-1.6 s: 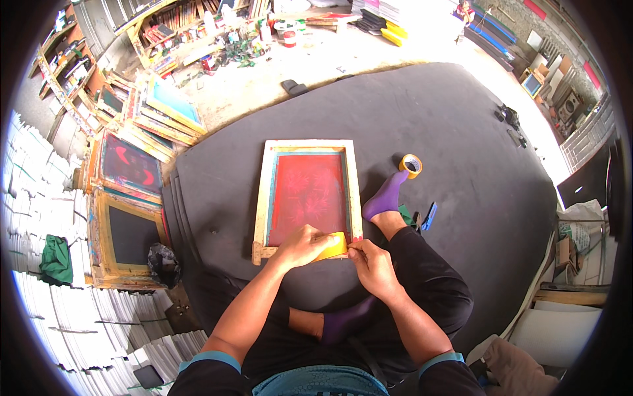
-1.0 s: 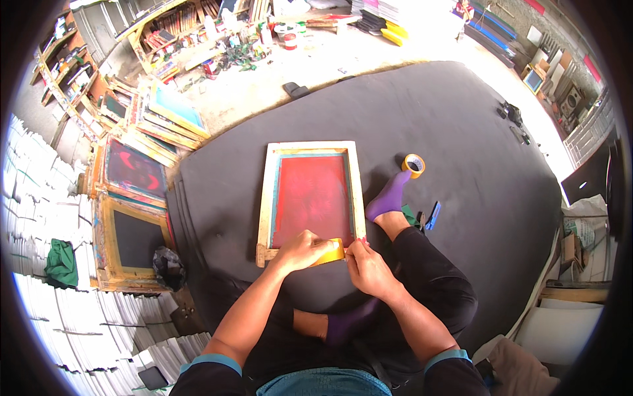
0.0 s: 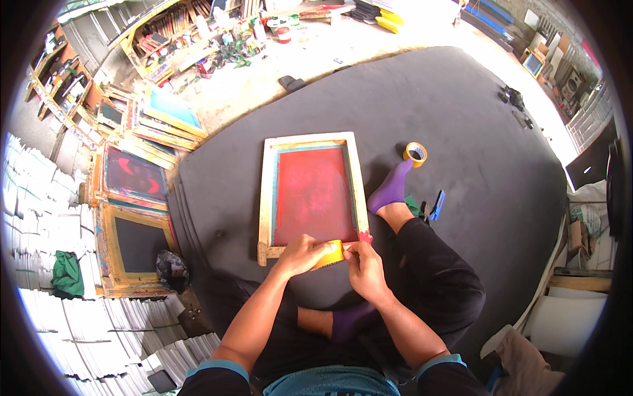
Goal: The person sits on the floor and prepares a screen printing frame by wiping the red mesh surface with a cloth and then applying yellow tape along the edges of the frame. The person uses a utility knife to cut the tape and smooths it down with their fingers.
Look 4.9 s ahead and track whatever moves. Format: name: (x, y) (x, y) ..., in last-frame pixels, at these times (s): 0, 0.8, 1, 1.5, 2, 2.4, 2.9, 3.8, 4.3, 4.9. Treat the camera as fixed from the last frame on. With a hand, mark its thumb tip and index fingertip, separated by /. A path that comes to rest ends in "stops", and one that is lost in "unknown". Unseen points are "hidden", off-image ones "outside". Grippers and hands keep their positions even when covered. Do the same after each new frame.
yellow tape roll: (329, 253) (330, 262) (330, 264) (323, 265) (325, 263) (321, 264) (333, 243) (328, 240) (321, 242) (320, 256)
left hand: (328, 247)/(329, 244) (328, 256)/(332, 252) (327, 257)/(330, 255) (321, 258)/(323, 255) (321, 259)/(327, 253) (306, 267)/(317, 251) (341, 258)/(334, 237) (336, 248)/(330, 236) (327, 248)/(323, 238) (291, 243)/(290, 243)
right hand: (348, 252)/(352, 253) (351, 252)/(346, 256) (351, 252)/(346, 257) (334, 255)/(339, 251) (350, 246)/(349, 251) (356, 242)/(352, 246) (345, 239)/(350, 241) (336, 237)/(341, 242) (328, 237)/(333, 241) (321, 258)/(324, 243)

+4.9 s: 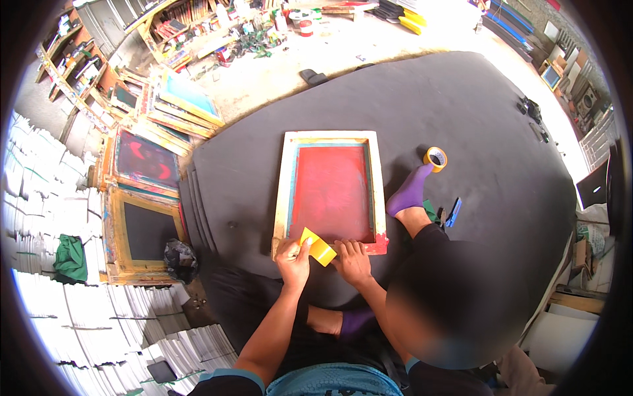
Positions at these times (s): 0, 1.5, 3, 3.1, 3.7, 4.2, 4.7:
yellow tape roll: (334, 254) (345, 257) (402, 264) (401, 262) (401, 254) (394, 254) (390, 252)
left hand: (308, 240)/(307, 240) (315, 246)/(317, 246) (287, 259)/(285, 259) (287, 258)/(285, 258) (287, 251)/(284, 249) stops
right hand: (335, 256)/(339, 242) (343, 263)/(346, 245) (393, 275)/(399, 256) (391, 274)/(398, 255) (392, 265)/(400, 247) (389, 263)/(391, 251) (388, 262)/(389, 252)

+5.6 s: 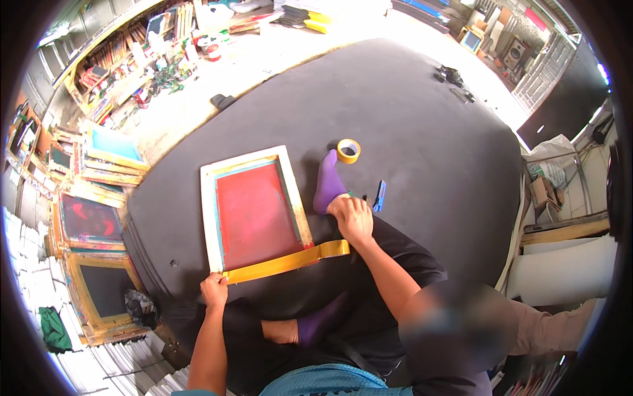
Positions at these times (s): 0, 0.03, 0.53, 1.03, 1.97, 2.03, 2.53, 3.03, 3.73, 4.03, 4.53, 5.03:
yellow tape roll: (335, 248) (335, 248) (335, 248) (335, 248) (335, 248) (335, 248) (335, 248) (335, 248) (326, 246) (349, 197) (379, 181) (373, 178)
strip of yellow tape: hidden hidden hidden hidden hidden hidden hidden hidden (261, 264) (221, 246) (220, 213) (250, 211)
blue utility knife: (380, 195) (380, 195) (376, 186) (375, 179) (314, 252) (314, 252) (314, 254) (317, 261) (325, 236) (362, 191) (361, 184) (362, 193)
left hand: (225, 278)/(220, 277) (225, 277)/(220, 275) (219, 280)/(214, 280) (221, 281)/(216, 282) (229, 273)/(226, 273) (229, 273)/(226, 273) (229, 272)/(226, 272) (229, 271)/(225, 270) (217, 271)/(215, 271) (188, 247)/(188, 248) (215, 198)/(211, 197) (244, 201)/(239, 198)
right hand: (333, 212)/(341, 201) (341, 203)/(348, 194) (371, 194)/(379, 193) (371, 189)/(377, 185) (319, 266)/(319, 248) (322, 267)/(319, 248) (321, 272)/(319, 249) (325, 278)/(322, 257) (327, 247)/(339, 241) (357, 202)/(364, 200) (357, 191)/(365, 183) (286, 218)/(283, 201)

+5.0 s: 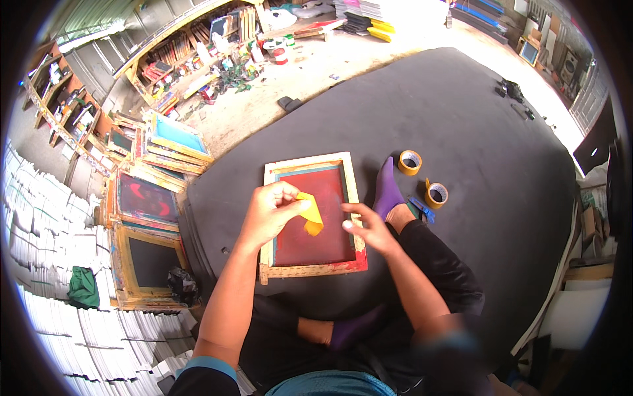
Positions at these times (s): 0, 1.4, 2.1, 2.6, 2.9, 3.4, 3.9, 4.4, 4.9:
strip of yellow tape: (311, 213) (290, 236) (280, 233) (304, 241) (313, 247) (312, 249) (298, 247) (290, 250) (269, 249)
left hand: (305, 202)/(302, 199) (240, 211)/(238, 208) (244, 193)/(240, 189) (304, 242)/(311, 242) (309, 245)/(314, 251) (299, 247)/(312, 254) (290, 255)/(281, 242) (279, 243)/(277, 243) (268, 250)/(267, 244)
right hand: (345, 224)/(344, 207) (348, 259)/(348, 258) (326, 248)/(327, 249) (315, 234)/(317, 236) (321, 237)/(323, 239) (320, 242)/(321, 243) (309, 235)/(311, 237) (314, 223)/(316, 224) (270, 250)/(272, 245)

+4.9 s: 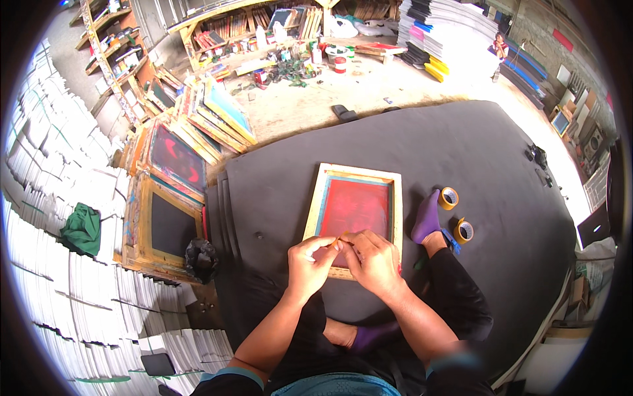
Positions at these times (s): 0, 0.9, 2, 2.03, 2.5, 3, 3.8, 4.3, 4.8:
strip of yellow tape: (339, 243) (262, 256) (261, 245) (265, 243) (353, 254) (362, 262) (348, 263) stops
left hand: (335, 244)/(336, 238) (233, 245)/(233, 240) (296, 249)/(287, 240) (301, 250)/(292, 240) (337, 261)/(336, 256) (317, 271)/(314, 272) (304, 255)/(304, 256) (302, 254)/(300, 254) (302, 250)/(301, 249)
right hand: (343, 244)/(347, 239) (284, 239)/(285, 239) (292, 224)/(295, 228) (299, 224)/(303, 228) (381, 232)/(382, 230) (411, 248)/(411, 247) (393, 264)/(393, 264) (391, 268)/(391, 267) (392, 265)/(396, 264)

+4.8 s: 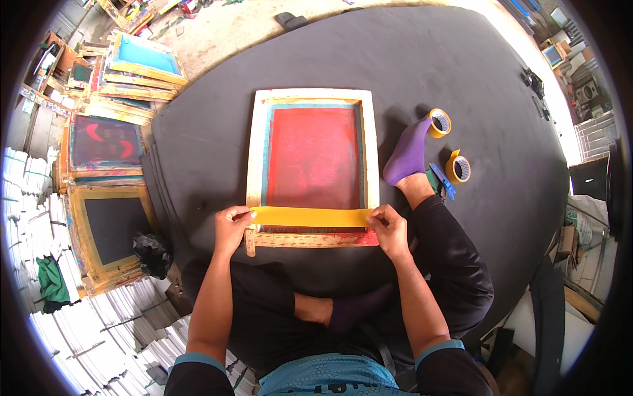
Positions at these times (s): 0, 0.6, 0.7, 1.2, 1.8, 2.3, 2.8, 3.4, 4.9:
strip of yellow tape: (312, 217) (315, 222) (315, 221) (313, 222) (312, 221) (311, 230) (312, 232) (314, 233) (318, 234)
left hand: (254, 212)/(252, 209) (260, 220)/(258, 217) (259, 221)/(258, 217) (260, 221)/(262, 219) (256, 224)/(261, 221) (255, 234)/(260, 232) (257, 237)/(258, 235) (266, 239)/(263, 238) (269, 240)/(267, 238)
right hand: (370, 218)/(374, 216) (371, 222)/(372, 217) (370, 222)/(370, 217) (368, 223)/(367, 220) (369, 222)/(367, 221) (369, 234)/(369, 234) (366, 234)/(368, 236) stops

